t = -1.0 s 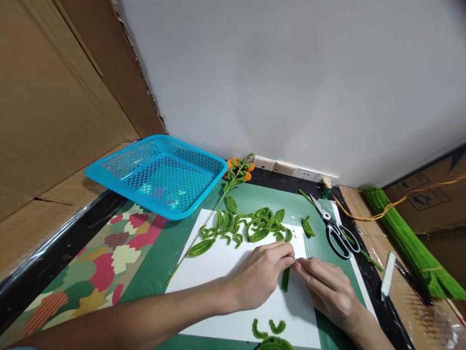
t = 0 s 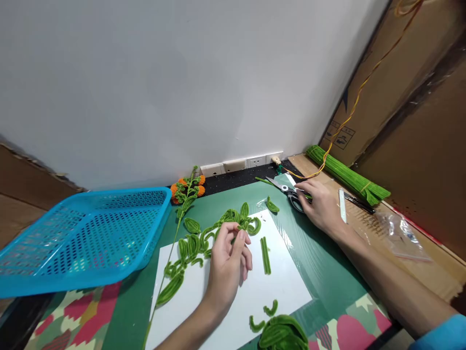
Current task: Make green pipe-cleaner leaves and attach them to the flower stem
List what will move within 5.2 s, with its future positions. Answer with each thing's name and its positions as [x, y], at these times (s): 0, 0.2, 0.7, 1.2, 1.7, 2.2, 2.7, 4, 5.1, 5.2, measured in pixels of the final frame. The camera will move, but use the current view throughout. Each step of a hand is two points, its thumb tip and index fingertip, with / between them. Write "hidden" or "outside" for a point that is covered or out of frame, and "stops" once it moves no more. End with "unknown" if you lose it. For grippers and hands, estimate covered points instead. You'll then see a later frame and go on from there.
long green pipe cleaner: [293, 193] [293, 193] [294, 192] [296, 187] [308, 180] [401, 147] [246, 261] [258, 222] [236, 239] [235, 234]
left hand: [246, 229]/[242, 236] [235, 227]/[235, 233] [230, 229]/[233, 236] [248, 249]/[254, 260] [263, 261]/[268, 268] [257, 254]/[263, 243] [257, 244]/[260, 239] [249, 264]/[268, 249] [220, 234]/[225, 237] [223, 233]/[228, 238]
right hand: [298, 192]/[294, 190] [311, 190]/[310, 189] [321, 201]/[312, 198] [322, 187]/[318, 186] [339, 180]/[329, 181] [331, 184]/[325, 191] [291, 221]/[290, 230] [284, 218]/[278, 226] [243, 264]/[229, 269] [243, 260]/[233, 265]

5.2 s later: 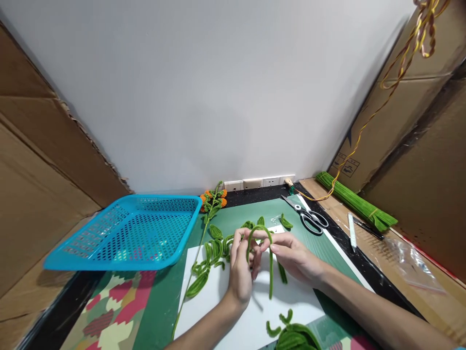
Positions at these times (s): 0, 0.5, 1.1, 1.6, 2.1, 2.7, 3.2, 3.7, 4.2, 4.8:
long green pipe cleaner: [265, 229] [279, 228] [298, 212] [299, 211] [309, 209] [309, 211] [311, 213] [314, 218] [314, 212] [312, 211]
left hand: [250, 233]/[252, 240] [265, 235]/[266, 238] [275, 240]/[279, 246] [280, 245]/[279, 253] [278, 244]/[277, 253] [284, 249]/[281, 256] [284, 248]/[282, 254] [282, 248]/[280, 256] [285, 250]/[283, 261] [290, 255]/[288, 265]
right hand: [271, 249]/[262, 254] [286, 220]/[281, 224] [290, 215]/[286, 218] [291, 215]/[288, 220] [298, 218]/[292, 211] [298, 214]/[291, 206] [290, 223]/[290, 209] [290, 233]/[291, 215] [293, 228]/[296, 205] [293, 229]/[297, 204]

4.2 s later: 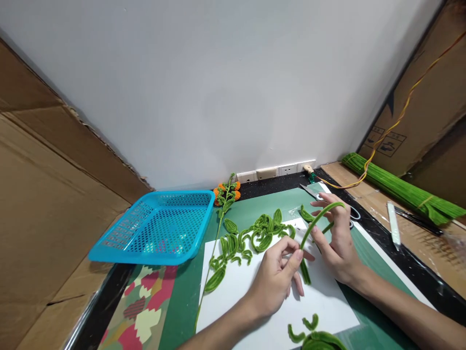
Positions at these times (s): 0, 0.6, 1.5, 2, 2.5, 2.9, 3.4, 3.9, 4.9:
long green pipe cleaner: [341, 205] [338, 204] [324, 197] [319, 198] [322, 205] [316, 197] [336, 208] [342, 210] [337, 210]
left hand: [305, 249]/[303, 259] [311, 255]/[309, 264] [305, 247]/[302, 250] [309, 253]/[302, 258] [316, 266]/[306, 268] [299, 244]/[294, 251] [287, 235]/[289, 247] [293, 238]/[293, 250] [289, 236]/[289, 251]
right hand: [314, 224]/[317, 197] [314, 227]/[319, 196] [305, 217]/[309, 205] [308, 224]/[309, 208] [300, 245]/[307, 223] [309, 228]/[306, 214] [310, 232]/[307, 230] [310, 227]/[308, 232] [302, 236]/[298, 239]

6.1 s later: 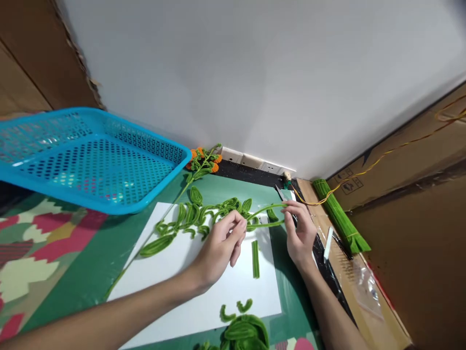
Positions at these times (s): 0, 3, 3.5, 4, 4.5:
long green pipe cleaner: [275, 214] [276, 221] [287, 231] [283, 225] [278, 223]
left hand: [245, 220]/[239, 238] [243, 218]/[235, 235] [254, 224]/[245, 241] [256, 227]/[247, 243] [256, 227]/[247, 242]
right hand: [285, 216]/[280, 214] [277, 258]/[282, 248] [265, 239]/[267, 215] [269, 229]/[268, 228] [282, 220]/[277, 222]

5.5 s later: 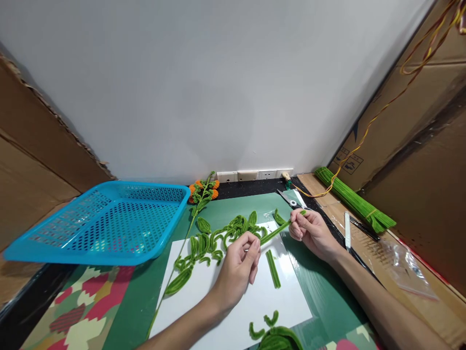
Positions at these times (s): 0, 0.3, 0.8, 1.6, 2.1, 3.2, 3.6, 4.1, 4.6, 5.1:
right hand: [296, 214]/[293, 221] [297, 213]/[293, 220] [298, 213]/[295, 221] [299, 210]/[291, 208] [299, 210]/[292, 211] [300, 209]/[292, 212] [299, 209]/[293, 213] [298, 209]/[294, 213] stops

